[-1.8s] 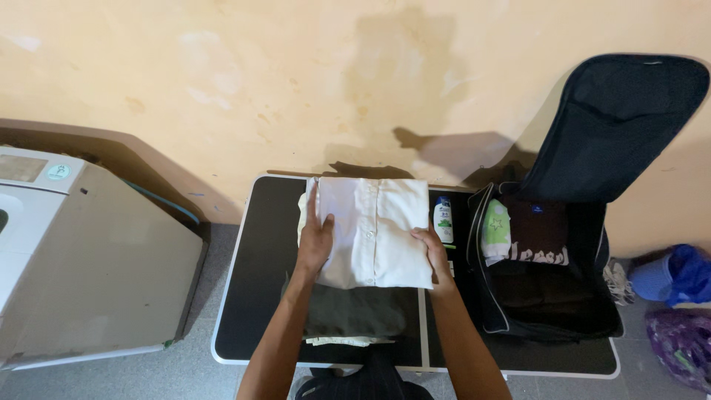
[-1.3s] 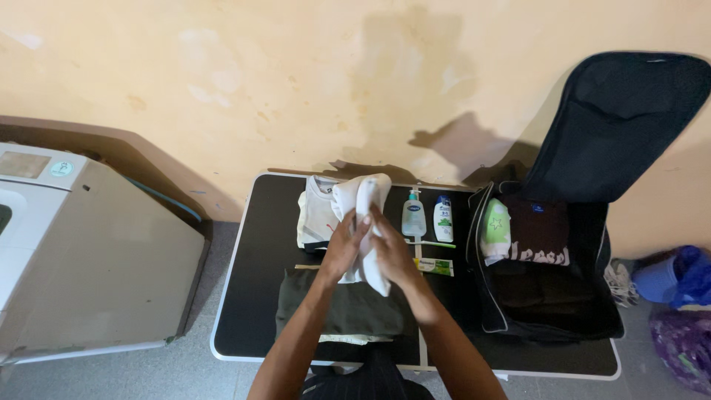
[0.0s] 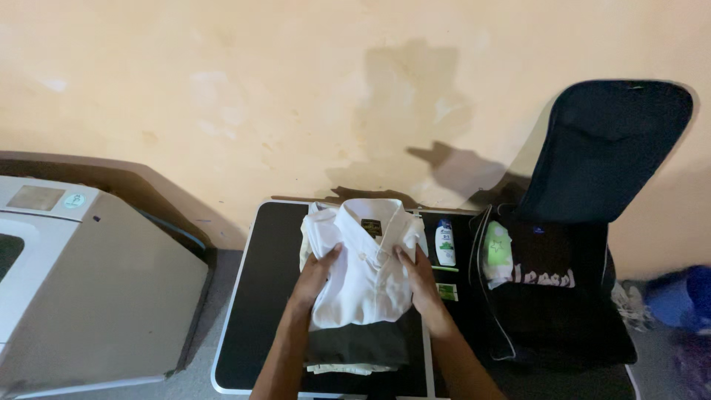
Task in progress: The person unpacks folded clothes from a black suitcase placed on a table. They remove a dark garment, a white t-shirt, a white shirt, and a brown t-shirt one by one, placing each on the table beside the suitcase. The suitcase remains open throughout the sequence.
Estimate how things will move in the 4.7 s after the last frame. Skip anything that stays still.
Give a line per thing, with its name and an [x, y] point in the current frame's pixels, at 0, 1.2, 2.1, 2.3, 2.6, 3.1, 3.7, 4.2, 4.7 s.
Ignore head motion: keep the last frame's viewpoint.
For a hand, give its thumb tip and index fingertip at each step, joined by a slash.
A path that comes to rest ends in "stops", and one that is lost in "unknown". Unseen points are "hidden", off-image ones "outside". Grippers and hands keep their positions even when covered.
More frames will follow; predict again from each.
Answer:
white collared shirt: [363, 264] [368, 248] [361, 233] [364, 232] [361, 225] [356, 223] [350, 226] [342, 234] [341, 234]
left hand: [340, 246]/[345, 241] [323, 226]/[320, 214] [316, 223]/[325, 216] [320, 219]/[327, 212] [321, 210]/[324, 201] [315, 207]/[319, 197] [316, 216]/[317, 204] [314, 239]/[299, 226] [339, 250]/[330, 231]
right hand: [397, 250]/[399, 241] [415, 234]/[417, 230] [416, 226]/[403, 218] [417, 226]/[406, 218] [415, 220]/[405, 211] [401, 214]/[404, 198] [387, 221]/[391, 209] [374, 247]/[391, 230] [352, 263]/[362, 245]

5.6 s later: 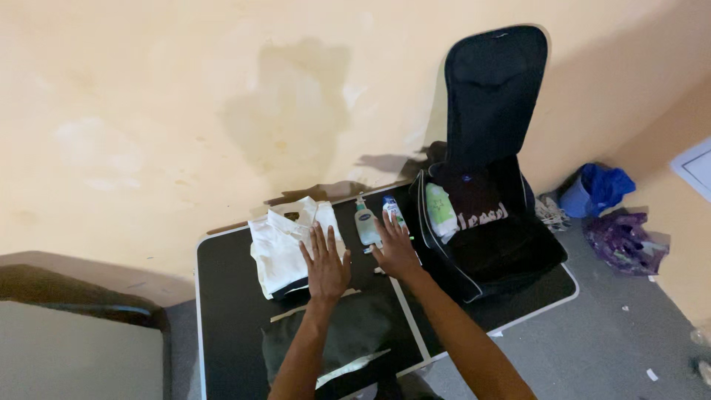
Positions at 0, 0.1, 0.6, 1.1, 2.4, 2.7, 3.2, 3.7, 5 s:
left hand: [349, 252]/[328, 226] [358, 249]/[337, 224] [404, 239]/[385, 216] [458, 227]/[440, 204] [487, 234]/[467, 214] [470, 231]/[459, 210] [451, 197]/[433, 192] [433, 197]/[422, 202] [458, 206]/[460, 198]
right hand: [372, 248]/[377, 218] [379, 245]/[384, 214] [410, 228]/[417, 198] [462, 215]/[468, 188] [487, 220]/[482, 187] [475, 220]/[463, 198] [475, 213]/[461, 202] [475, 205]/[462, 196] [500, 204]/[488, 193]

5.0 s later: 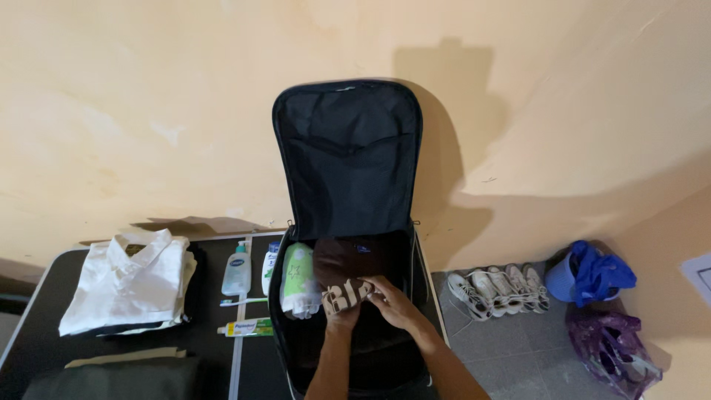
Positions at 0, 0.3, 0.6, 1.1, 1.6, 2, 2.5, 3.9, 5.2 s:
brown printed t-shirt: [359, 272] [356, 299] [358, 303] [362, 303] [354, 306] [356, 306] [347, 308] [338, 322] [345, 333]
left hand: [342, 282]/[352, 271] [338, 287]/[347, 271] [339, 293]/[348, 276] [340, 299]/[347, 280] [341, 314]/[353, 294] [343, 308]/[356, 289] [333, 305]/[345, 286] [316, 317]/[330, 295] [323, 333]/[341, 296]
right hand: [368, 297]/[360, 280] [359, 334]/[354, 313] [350, 309]/[360, 273] [345, 281]/[358, 245] [329, 351]/[344, 305] [334, 357]/[340, 310] [321, 321]/[341, 277] [336, 286]/[339, 268] [319, 342]/[338, 298]

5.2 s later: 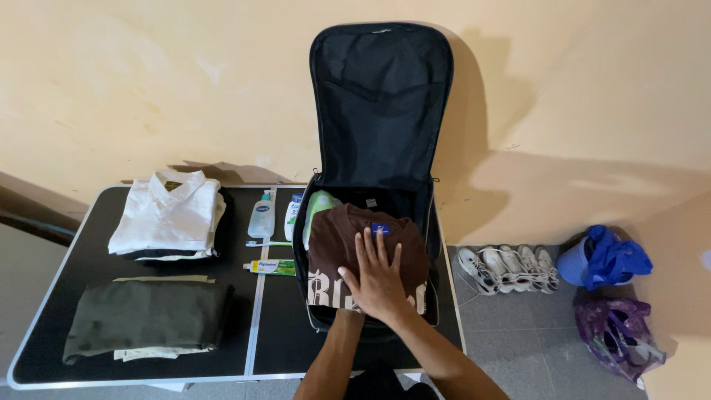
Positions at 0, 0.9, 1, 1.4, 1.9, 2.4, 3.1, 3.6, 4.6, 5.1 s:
brown printed t-shirt: [367, 260] [366, 264] [383, 269] [374, 267] [368, 261] [347, 254] [298, 249] [228, 238] [222, 246] [199, 248]
left hand: [343, 266]/[362, 235] [347, 268]/[370, 238] [349, 261]/[374, 233] [334, 263]/[359, 234] [332, 260]/[355, 234] [314, 246]/[340, 223] [256, 243]/[257, 228] [194, 236]/[186, 216] [169, 235]/[184, 228] [177, 239]/[209, 229]
right hand: [341, 271]/[360, 235] [361, 297]/[392, 258] [417, 276]/[459, 247] [348, 263]/[367, 229] [334, 271]/[354, 235] [391, 237]/[412, 228] [328, 236]/[343, 211] [243, 240]/[250, 226] [236, 233]/[227, 240] [211, 230]/[212, 241]

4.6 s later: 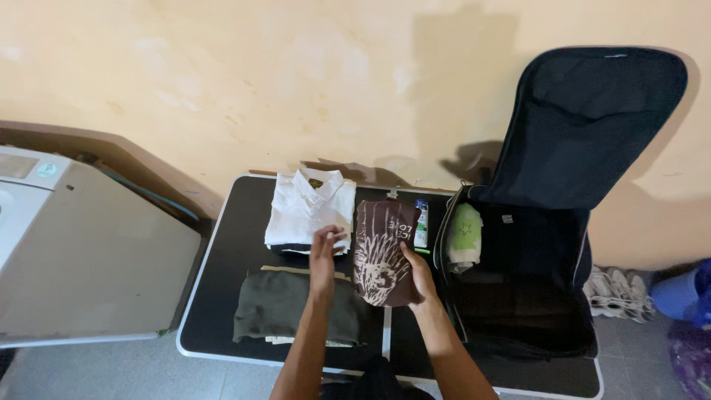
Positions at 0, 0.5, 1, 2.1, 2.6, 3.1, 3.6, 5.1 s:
brown printed t-shirt: [384, 252] [356, 249] [328, 231] [358, 232] [354, 225] [328, 223] stops
left hand: [335, 233]/[341, 226] [333, 235]/[360, 230] [284, 217]/[285, 205] [273, 197]/[285, 199] [304, 220]/[321, 217] [280, 200]/[294, 197] [279, 206]/[272, 190] [284, 199]/[289, 195]
right hand: [403, 243]/[388, 247] [377, 235]/[368, 244] [370, 222]/[370, 216] [381, 207]/[386, 199] [390, 194]/[401, 188] [377, 207]/[379, 197] [361, 212]/[365, 206] [364, 209]/[385, 190]

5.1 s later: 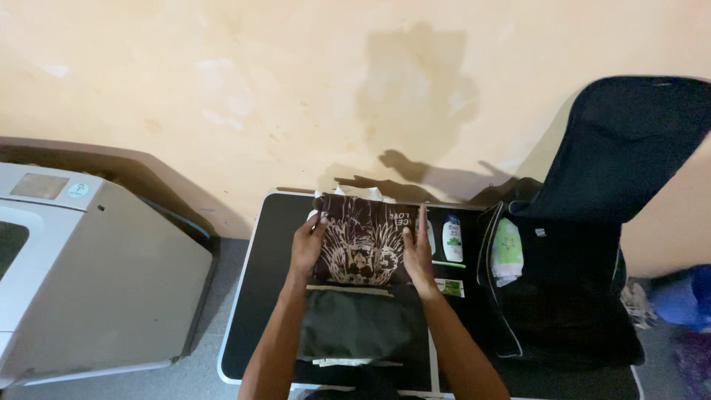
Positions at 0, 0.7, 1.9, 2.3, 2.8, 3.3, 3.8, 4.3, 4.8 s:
brown printed t-shirt: [362, 240] [385, 239] [361, 226] [350, 226] stops
left hand: [324, 220]/[326, 215] [380, 245]/[377, 232] [323, 198]/[318, 197] [321, 213]/[314, 211] [330, 226]/[316, 211] [344, 243]/[335, 221] [373, 246]/[362, 216] [429, 252]/[417, 222] [515, 276]/[504, 246]
right hand: [405, 229]/[422, 209] [398, 220]/[386, 227] [409, 197]/[405, 201] [382, 214]/[391, 204] [370, 233]/[381, 216] [354, 243]/[361, 217] [384, 245]/[395, 219] [433, 249]/[445, 223] [520, 267]/[532, 241]

